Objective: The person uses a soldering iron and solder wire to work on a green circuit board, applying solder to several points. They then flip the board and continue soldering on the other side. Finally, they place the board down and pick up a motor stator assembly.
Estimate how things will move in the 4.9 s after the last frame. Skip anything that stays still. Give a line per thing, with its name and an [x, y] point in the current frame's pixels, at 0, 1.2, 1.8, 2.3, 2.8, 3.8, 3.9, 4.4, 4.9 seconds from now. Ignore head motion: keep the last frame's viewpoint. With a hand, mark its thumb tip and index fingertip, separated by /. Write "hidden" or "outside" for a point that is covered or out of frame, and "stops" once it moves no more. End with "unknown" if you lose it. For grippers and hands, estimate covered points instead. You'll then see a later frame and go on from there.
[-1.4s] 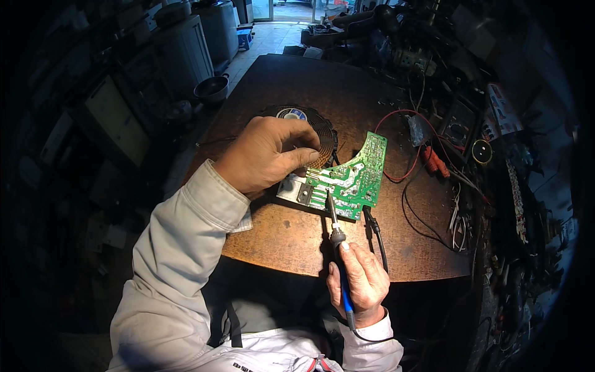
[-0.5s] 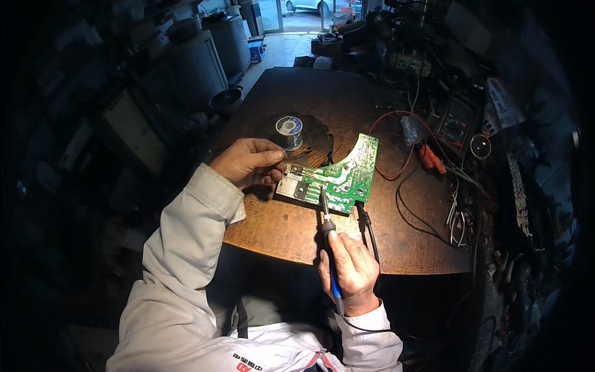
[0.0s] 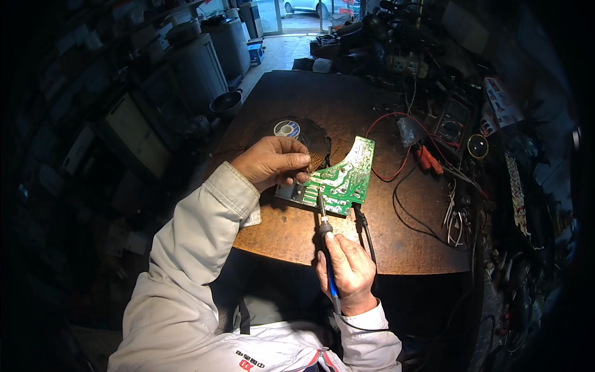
thin solder wire strand: [311, 163] [317, 179] stops
left hand: [304, 156]/[304, 156] [313, 178]/[312, 169] [314, 181]/[313, 173] stops

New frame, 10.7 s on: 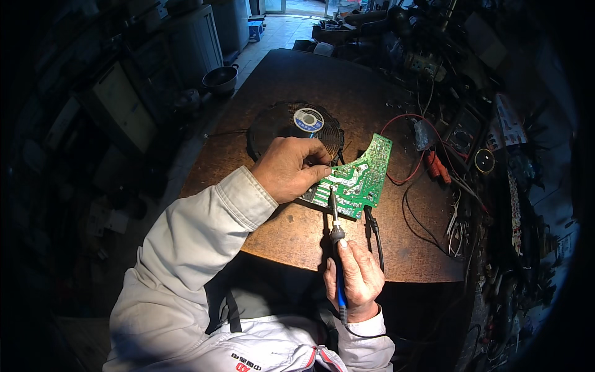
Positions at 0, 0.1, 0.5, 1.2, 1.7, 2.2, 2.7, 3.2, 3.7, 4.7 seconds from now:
left hand: [327, 171]/[324, 161] [327, 171]/[324, 162] [327, 171]/[324, 162] [326, 171]/[323, 162] [327, 171]/[324, 163] [326, 171]/[323, 163] [326, 171]/[323, 162] [326, 171]/[324, 164] [329, 179]/[328, 171] [329, 180]/[329, 173]

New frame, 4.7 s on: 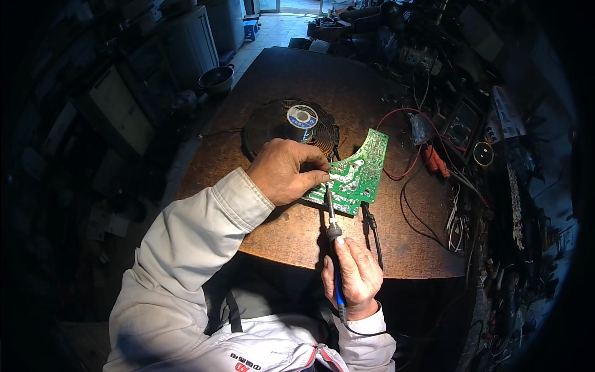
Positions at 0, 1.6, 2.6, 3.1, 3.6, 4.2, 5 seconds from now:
blue-handled soldering iron: [335, 239] [336, 239] [336, 238] [336, 238] [336, 238] [360, 243] [386, 207]
left hand: [325, 177]/[324, 170] [320, 168]/[317, 158] stops

